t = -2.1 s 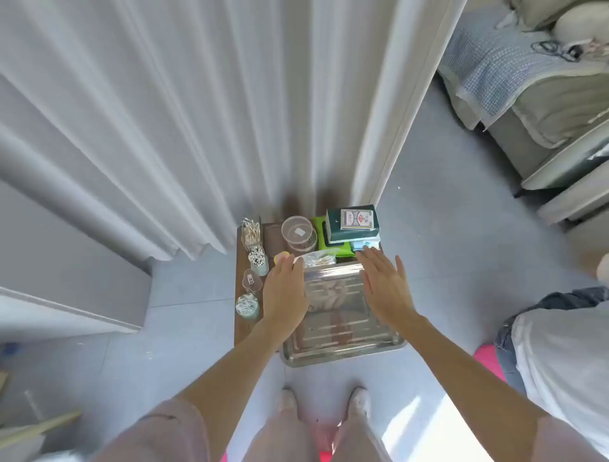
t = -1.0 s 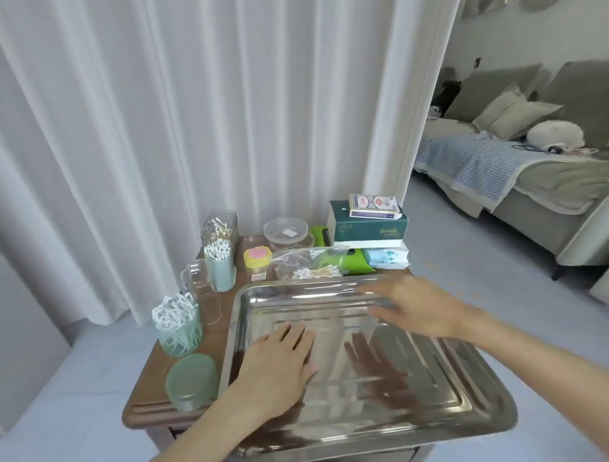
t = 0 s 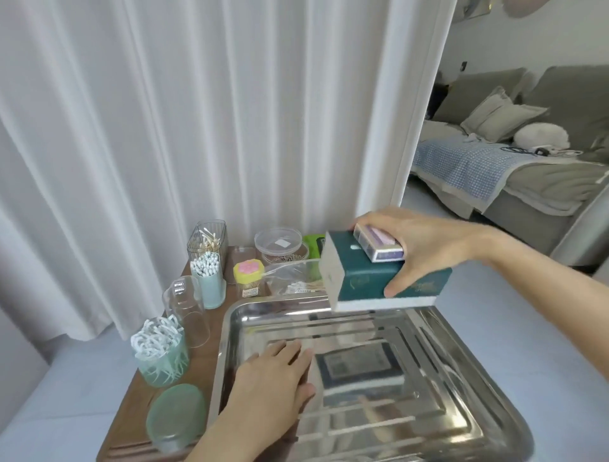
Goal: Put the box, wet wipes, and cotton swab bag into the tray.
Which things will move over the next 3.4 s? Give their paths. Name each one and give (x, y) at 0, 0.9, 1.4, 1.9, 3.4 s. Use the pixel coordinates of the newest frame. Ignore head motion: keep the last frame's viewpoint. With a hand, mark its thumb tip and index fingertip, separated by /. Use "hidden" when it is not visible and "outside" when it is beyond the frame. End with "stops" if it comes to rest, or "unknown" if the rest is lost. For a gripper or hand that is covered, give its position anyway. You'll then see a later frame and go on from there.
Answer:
dark green tissue box: (383, 272) (382, 316) stops
playing card box: (380, 242) (403, 295) stops
blue baby wipes pack: (384, 260) (384, 260) (404, 231) (403, 408) (418, 434)
green wet wipes pack: (316, 246) (316, 246) (341, 260) (367, 215) (420, 362)
left hand: (312, 398)/(307, 392) (323, 238)/(326, 229) (369, 257)/(332, 235) (379, 232)/(359, 202) (304, 269)/(298, 265)
right hand: (382, 295)/(350, 233) (377, 234)/(393, 223) (396, 229)/(409, 218) outside (438, 404)/(435, 340)

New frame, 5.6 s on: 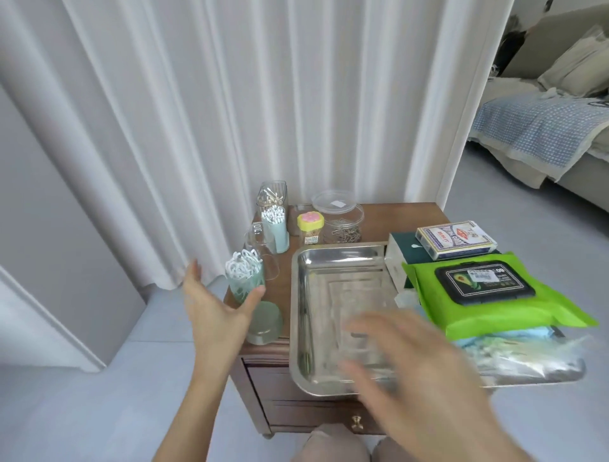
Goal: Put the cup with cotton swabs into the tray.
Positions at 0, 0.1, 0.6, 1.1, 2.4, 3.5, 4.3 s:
green cup of swabs: (245, 273) (245, 273) (222, 269) (337, 291) (354, 314) (356, 302) (380, 262)
translucent green cup lid: (264, 322) (264, 322) (288, 268) (373, 270) (378, 297) (366, 287) (381, 245)
left hand: (264, 288)/(200, 260) (271, 286)/(218, 259) (238, 280)/(223, 251) (356, 298)/(356, 266) (374, 317)/(367, 294) (389, 338)/(372, 272) (322, 250)/(306, 216)
right hand: (347, 348)/(345, 319) (258, 346)/(271, 312) (278, 269)/(284, 248) (390, 254)/(355, 236) (391, 289)/(362, 257) (369, 293)/(350, 246) (392, 246)/(391, 224)

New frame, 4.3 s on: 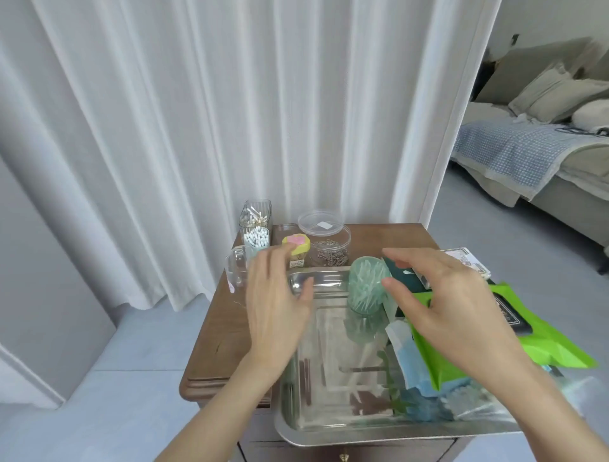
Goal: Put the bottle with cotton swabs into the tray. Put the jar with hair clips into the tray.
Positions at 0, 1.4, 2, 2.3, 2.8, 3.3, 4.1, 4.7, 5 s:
pale blue cotton swab bottle: (257, 243) (257, 241) (337, 280) (360, 289) (340, 288) (334, 289) (335, 299) stops
clear bottle cover with silver knob: (238, 271) (292, 201) (382, 228) (384, 268) (342, 276) (334, 277) stops
clear round jar of hair clips: (328, 248) (328, 248) (328, 248) (328, 248) (328, 248) (328, 248) (332, 247) (327, 211) (305, 222)
round clear lid with sticker: (321, 223) (321, 223) (321, 223) (321, 223) (321, 223) (321, 223) (324, 229) (336, 162) (378, 194)
left hand: (308, 280)/(291, 243) (275, 258)/(253, 245) (347, 315)/(332, 252) (393, 350)/(324, 237) (359, 318)/(331, 274) (356, 321)/(308, 255) (278, 277)/(284, 260) (358, 244)/(302, 172) (345, 258)/(282, 190)
right hand: (384, 280)/(382, 255) (282, 202)/(302, 186) (380, 237)/(381, 199) (373, 280)/(378, 238) (386, 228)/(378, 202) (377, 263)/(372, 251) (322, 259)/(307, 220) (324, 187)/(323, 143) (364, 244)/(344, 163)

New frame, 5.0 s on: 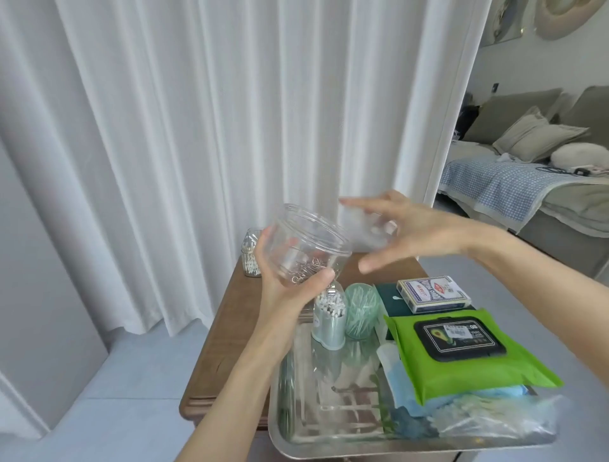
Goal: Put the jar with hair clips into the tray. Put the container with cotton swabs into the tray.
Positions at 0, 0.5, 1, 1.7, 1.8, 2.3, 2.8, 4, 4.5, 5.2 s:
clear round jar of hair clips: (304, 250) (337, 277) (338, 288) (341, 329) (335, 316) (349, 374) (344, 363) (352, 367) stops
round clear lid with sticker: (366, 227) (370, 270) (389, 286) (350, 298) (350, 286) (351, 347) (345, 340) (355, 353) stops
ribbed clear cotton swab container: (251, 253) (251, 253) (251, 253) (251, 253) (251, 253) (251, 253) (251, 253) (243, 242) (299, 266) (335, 318)
clear rectangular lid: (284, 262) (284, 262) (284, 262) (284, 262) (284, 262) (284, 262) (284, 262) (308, 226) (304, 222) (340, 283)
left hand: (338, 281)/(285, 222) (362, 300)/(322, 245) (350, 299)/(337, 261) (317, 291)/(369, 307) (328, 290)/(350, 285) (324, 360)/(319, 329) (276, 299)/(273, 288) (257, 247)/(230, 244) (298, 268)/(289, 240) (330, 311)/(327, 280)
right hand: (355, 269)/(338, 200) (384, 330)/(335, 232) (396, 333)/(351, 249) (336, 303)/(304, 263) (334, 280)/(306, 256) (318, 387)/(336, 324) (318, 393)/(353, 363) (323, 224)/(323, 227) (309, 233)/(313, 221) (340, 288)/(308, 263)

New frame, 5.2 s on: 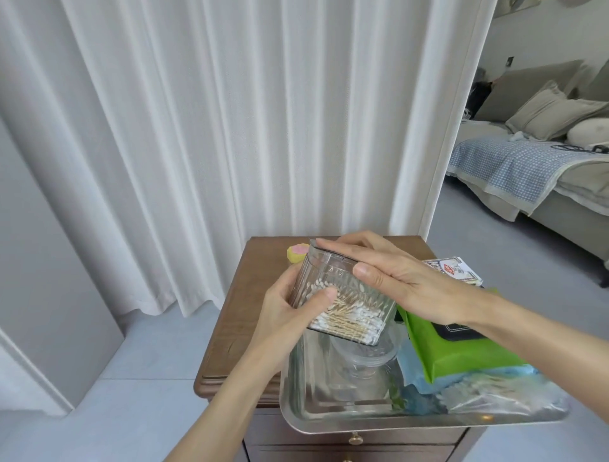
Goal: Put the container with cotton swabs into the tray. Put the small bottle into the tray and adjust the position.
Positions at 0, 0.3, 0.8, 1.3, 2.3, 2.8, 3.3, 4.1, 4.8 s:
pale blue cotton swab bottle: (335, 296) (335, 296) (335, 296) (335, 296) (333, 289) (342, 283) (338, 287) stops
clear round jar of hair clips: (364, 354) (364, 354) (364, 354) (364, 354) (364, 354) (364, 354) (367, 344) (375, 349) (375, 349)
round clear lid with sticker: (366, 343) (366, 343) (366, 343) (366, 343) (366, 343) (366, 343) (367, 331) (376, 334) (376, 334)
ribbed clear cotton swab container: (344, 298) (339, 298) (263, 275) (364, 385) (295, 289) (307, 294) (321, 351) (321, 357) (321, 357)
clear rectangular lid: (350, 264) (342, 268) (256, 256) (365, 362) (297, 277) (307, 283) (322, 340) stops
small bottle with yellow and pink cap: (298, 254) (298, 254) (298, 254) (298, 254) (298, 254) (298, 254) (298, 254) (298, 254) (305, 280)
left hand: (339, 292)/(336, 262) (337, 290)/(329, 256) (281, 295)/(236, 279) (352, 414)/(340, 351) (320, 306)/(269, 301) (338, 316)/(283, 266) (367, 396)/(304, 344) (309, 255)/(296, 234) (331, 294)/(310, 275)
right hand: (350, 269)/(316, 244) (341, 289)/(312, 248) (318, 256)/(307, 195) (381, 319)/(371, 299) (327, 296)/(326, 277) (331, 298)/(341, 253) (354, 367)/(355, 311) (370, 310)/(367, 268) (394, 390)/(390, 360)

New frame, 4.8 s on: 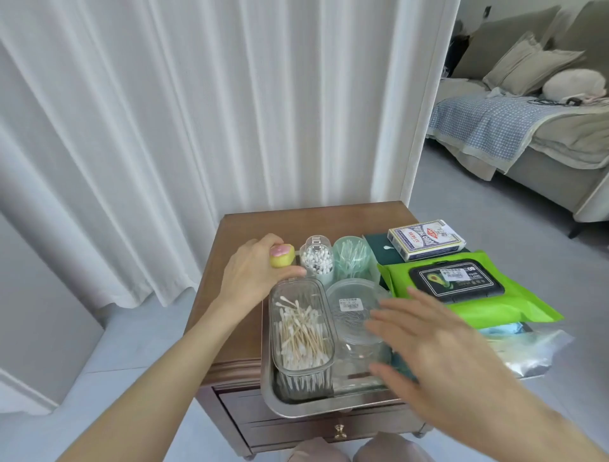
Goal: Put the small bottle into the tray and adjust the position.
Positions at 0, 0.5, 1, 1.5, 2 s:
stainless steel tray: (381, 319) (381, 319) (381, 319) (360, 295) (344, 272)
dark green tissue box: (398, 251) (398, 251) (398, 251) (371, 237) (358, 223)
playing card box: (425, 239) (425, 239) (425, 239) (399, 227) (384, 214)
blue baby wipes pack: (485, 330) (485, 330) (485, 330) (411, 331) (392, 306)
green wet wipes pack: (462, 291) (462, 291) (462, 291) (419, 272) (400, 253)
clear bag of cotton swabs: (521, 351) (521, 351) (521, 351) (438, 338) (425, 310)
green cup of swabs: (351, 259) (351, 259) (351, 259) (333, 248) (322, 234)
translucent green cup lid: (351, 248) (351, 248) (351, 248) (329, 232) (319, 219)
pale blue cotton swab bottle: (317, 262) (317, 262) (317, 262) (298, 242) (290, 228)
clear bottle cover with silver knob: (317, 252) (317, 252) (317, 252) (297, 233) (289, 220)
clear round jar of hair clips: (358, 324) (358, 324) (358, 324) (330, 298) (318, 279)
round clear lid with sticker: (359, 309) (359, 309) (359, 309) (330, 282) (317, 263)
ribbed clear cotton swab container: (301, 336) (301, 336) (301, 336) (279, 305) (268, 282)
clear rectangular lid: (301, 323) (301, 323) (301, 323) (277, 289) (267, 268)
small bottle with yellow and pink cap: (282, 257) (288, 266) (291, 269) (273, 251) (266, 235)
left hand: (310, 269)/(286, 251) (297, 249)/(280, 244) (370, 442)/(280, 312) (324, 371)/(255, 281) (299, 337)/(296, 321)
right hand: (378, 365)/(374, 333) (359, 389)/(356, 348) (458, 386)/(534, 317) (409, 333)/(457, 284) (401, 326)/(400, 317)

